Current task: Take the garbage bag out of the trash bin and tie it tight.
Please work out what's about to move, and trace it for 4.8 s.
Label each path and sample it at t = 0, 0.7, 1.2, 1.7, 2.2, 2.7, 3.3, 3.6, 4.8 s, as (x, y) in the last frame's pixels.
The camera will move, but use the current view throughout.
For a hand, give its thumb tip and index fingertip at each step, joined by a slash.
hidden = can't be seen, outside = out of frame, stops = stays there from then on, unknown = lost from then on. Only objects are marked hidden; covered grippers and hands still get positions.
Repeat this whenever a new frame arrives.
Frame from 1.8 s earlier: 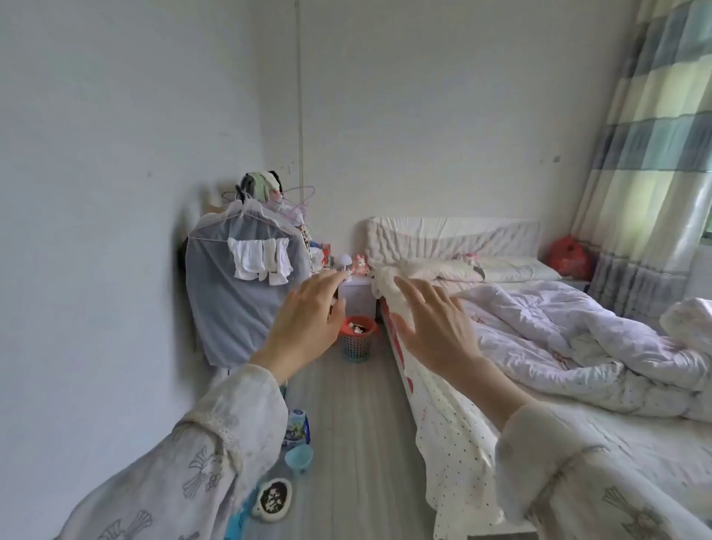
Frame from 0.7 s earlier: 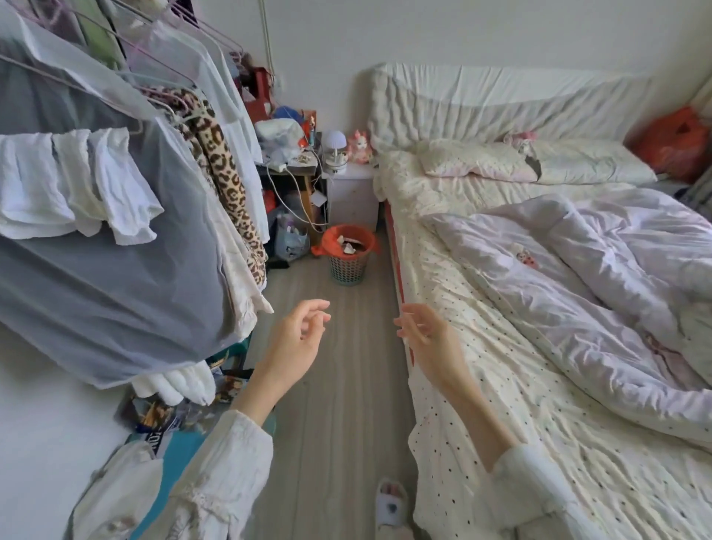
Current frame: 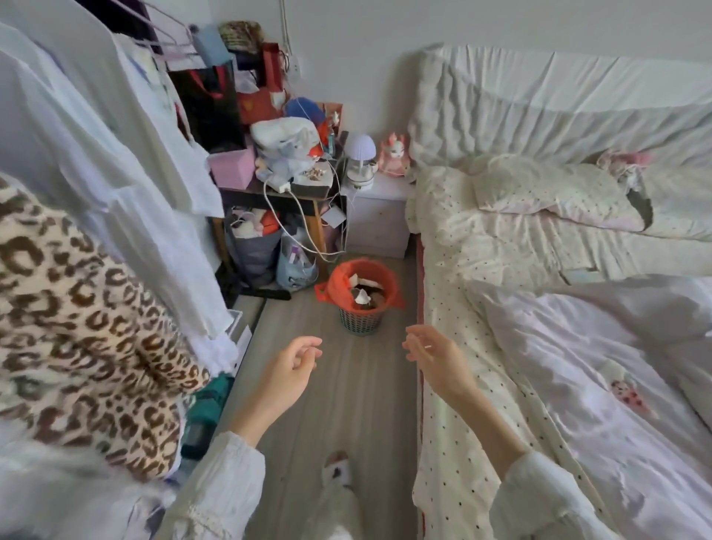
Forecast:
red plastic garbage bag: (363, 288) (363, 288) (363, 288) (361, 284) (358, 282) (357, 285) (360, 274) (358, 270) (359, 228)
left hand: (313, 349)/(325, 341) (335, 282)/(339, 282) (350, 308)/(353, 298) (355, 322)/(354, 313) (330, 304)/(336, 303) (329, 297)/(328, 295) (330, 268)/(332, 270) (324, 260)/(325, 261) (343, 194)/(346, 198)
right hand: (409, 335)/(404, 327) (382, 263)/(380, 267) (375, 304)/(374, 308) (369, 317)/(372, 316) (381, 314)/(378, 310) (391, 298)/(386, 301) (392, 263)/(390, 266) (388, 262)/(384, 264) (379, 200)/(376, 196)

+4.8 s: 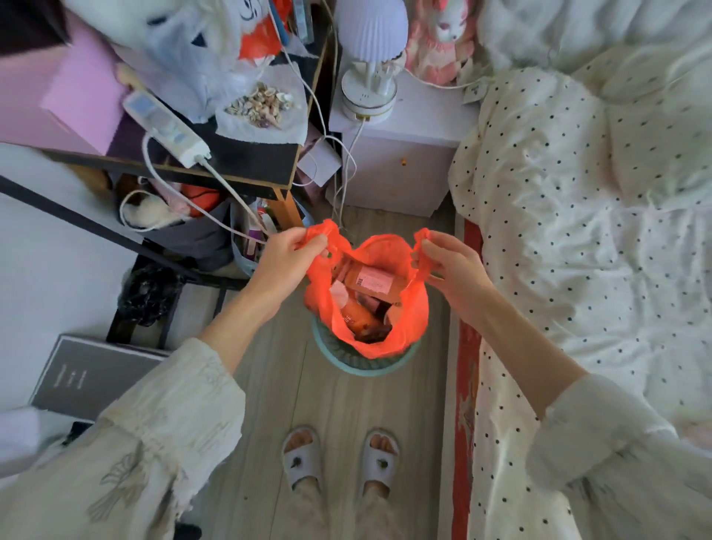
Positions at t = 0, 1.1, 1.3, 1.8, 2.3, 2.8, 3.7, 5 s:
red plastic garbage bag: (367, 296) (219, 516) (256, 483) (287, 421) (290, 423) (289, 406) (289, 414) (290, 429)
left hand: (326, 235)/(334, 245) (151, 488)/(154, 497) (203, 457)/(205, 455) (260, 408)/(237, 388) (275, 426)/(260, 397) (238, 404)/(243, 396) (233, 399)/(245, 390) (265, 411)/(270, 422)
right hand: (422, 244)/(416, 236) (268, 474)/(258, 468) (272, 452)/(275, 447) (286, 389)/(298, 385) (272, 437)/(284, 383) (284, 386)/(288, 379) (311, 381)/(303, 393) (306, 401)/(307, 408)

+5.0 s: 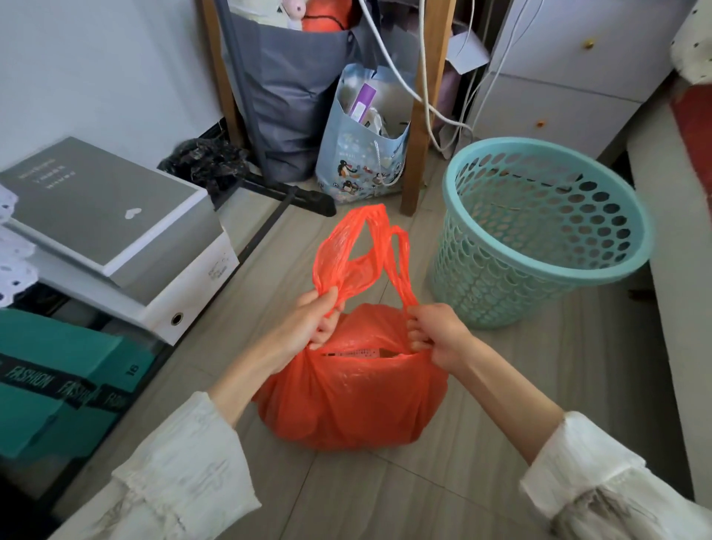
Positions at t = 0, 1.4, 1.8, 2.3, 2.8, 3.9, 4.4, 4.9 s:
red plastic garbage bag: (354, 373) (346, 383) (342, 377) (345, 370) (364, 374) (378, 386) (374, 375) (374, 384)
left hand: (337, 285)/(342, 307) (355, 330)/(367, 333) (332, 277)/(306, 240) (291, 254)/(306, 261) (237, 312)/(236, 318) (373, 324)/(384, 318) (332, 296)/(354, 307) (300, 301)/(313, 321)
right hand: (405, 315)/(412, 313) (381, 300)/(385, 287) (389, 292)/(389, 276) (420, 256)/(405, 271) (475, 311)/(485, 326) (440, 328)/(436, 323) (444, 316)/(425, 321) (448, 303)/(450, 340)

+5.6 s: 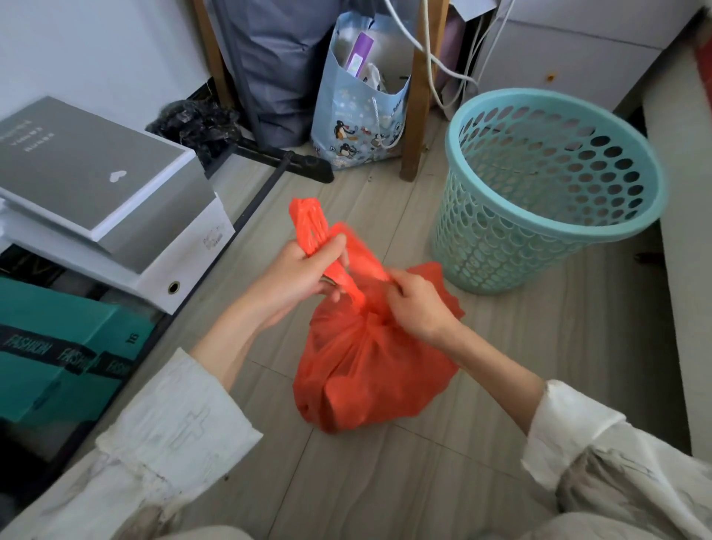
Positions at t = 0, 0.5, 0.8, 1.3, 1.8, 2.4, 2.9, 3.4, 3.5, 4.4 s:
red plastic garbage bag: (369, 351) (364, 358) (368, 362) (366, 349) (376, 336) (372, 336) (372, 339) (373, 356) stops
left hand: (345, 234)/(345, 263) (348, 243)/(354, 239) (361, 315)/(348, 258) (353, 266)/(347, 293) (336, 250)/(339, 280) (345, 258)/(356, 292) (359, 276)/(371, 286) (382, 328)/(390, 317) (381, 324)/(386, 319) (385, 313)/(381, 312)
right hand: (388, 282)/(371, 288) (359, 280)/(368, 314) (378, 276)/(372, 314) (396, 263)/(384, 298) (414, 265)/(405, 285) (394, 276)/(399, 287) (391, 306)/(389, 305) (390, 328)/(390, 326) (386, 330)/(387, 327) (382, 312)/(378, 309)

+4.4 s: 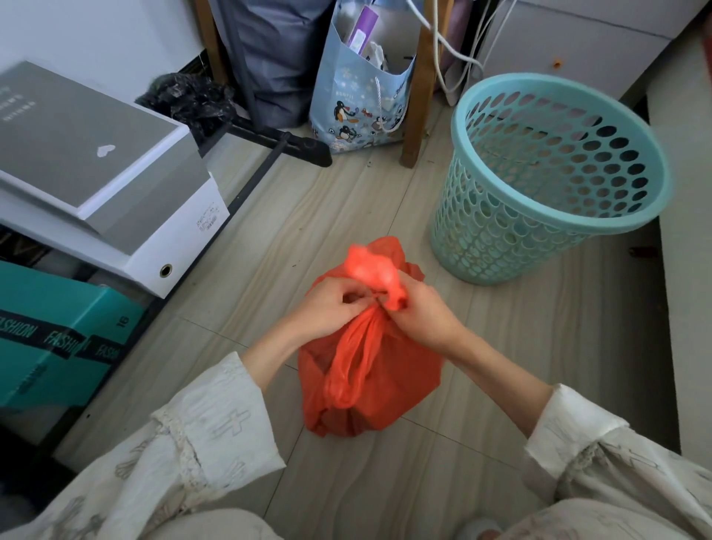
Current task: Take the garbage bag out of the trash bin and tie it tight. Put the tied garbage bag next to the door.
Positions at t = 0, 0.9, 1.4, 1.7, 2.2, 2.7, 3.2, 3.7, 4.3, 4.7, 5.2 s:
red plastic garbage bag: (369, 345) (381, 338) (375, 337) (374, 335) (371, 330) (375, 317) (382, 297) hidden hidden hidden hidden
left hand: (387, 301)/(382, 300) (378, 297)/(380, 300) (376, 294)/(378, 298) (371, 287)/(377, 273) (351, 282)/(360, 274) (335, 284)/(339, 282) (337, 291)/(340, 287) unknown
right hand: (382, 300)/(378, 297) (390, 286)/(390, 293) (388, 295)/(379, 272) (384, 291)/(386, 275) (395, 277)/(394, 277) (416, 274)/(427, 270) (426, 280)/(438, 277) unknown

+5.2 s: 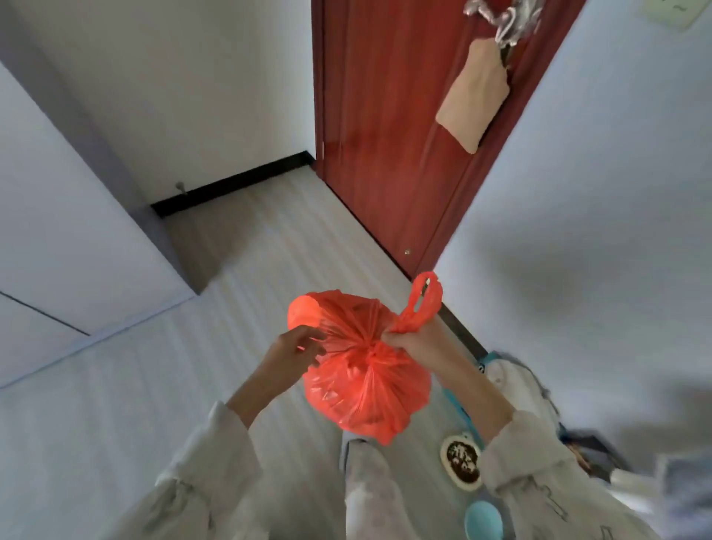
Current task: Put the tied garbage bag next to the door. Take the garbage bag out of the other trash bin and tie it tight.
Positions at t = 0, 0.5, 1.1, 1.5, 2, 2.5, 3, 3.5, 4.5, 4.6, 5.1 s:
red plastic garbage bag: (362, 363) (308, 186) (253, 99) (262, 87) (275, 120) (277, 140) (269, 117) (269, 117) hidden hidden hidden
left hand: (311, 346)/(325, 339) (247, 188)/(259, 179) (211, 103)/(222, 99) (225, 92)/(232, 90) (244, 119)/(248, 113) (255, 147)/(260, 145) (233, 96)/(238, 99) (175, 83)/(177, 81) outside outside outside
right hand: (380, 338)/(386, 338) (313, 171)/(313, 167) (275, 94)/(278, 88) (276, 88)/(276, 81) (286, 118)/(286, 115) (287, 140)/(286, 136) (261, 92)/(258, 97) (188, 63)/(188, 64) outside outside outside

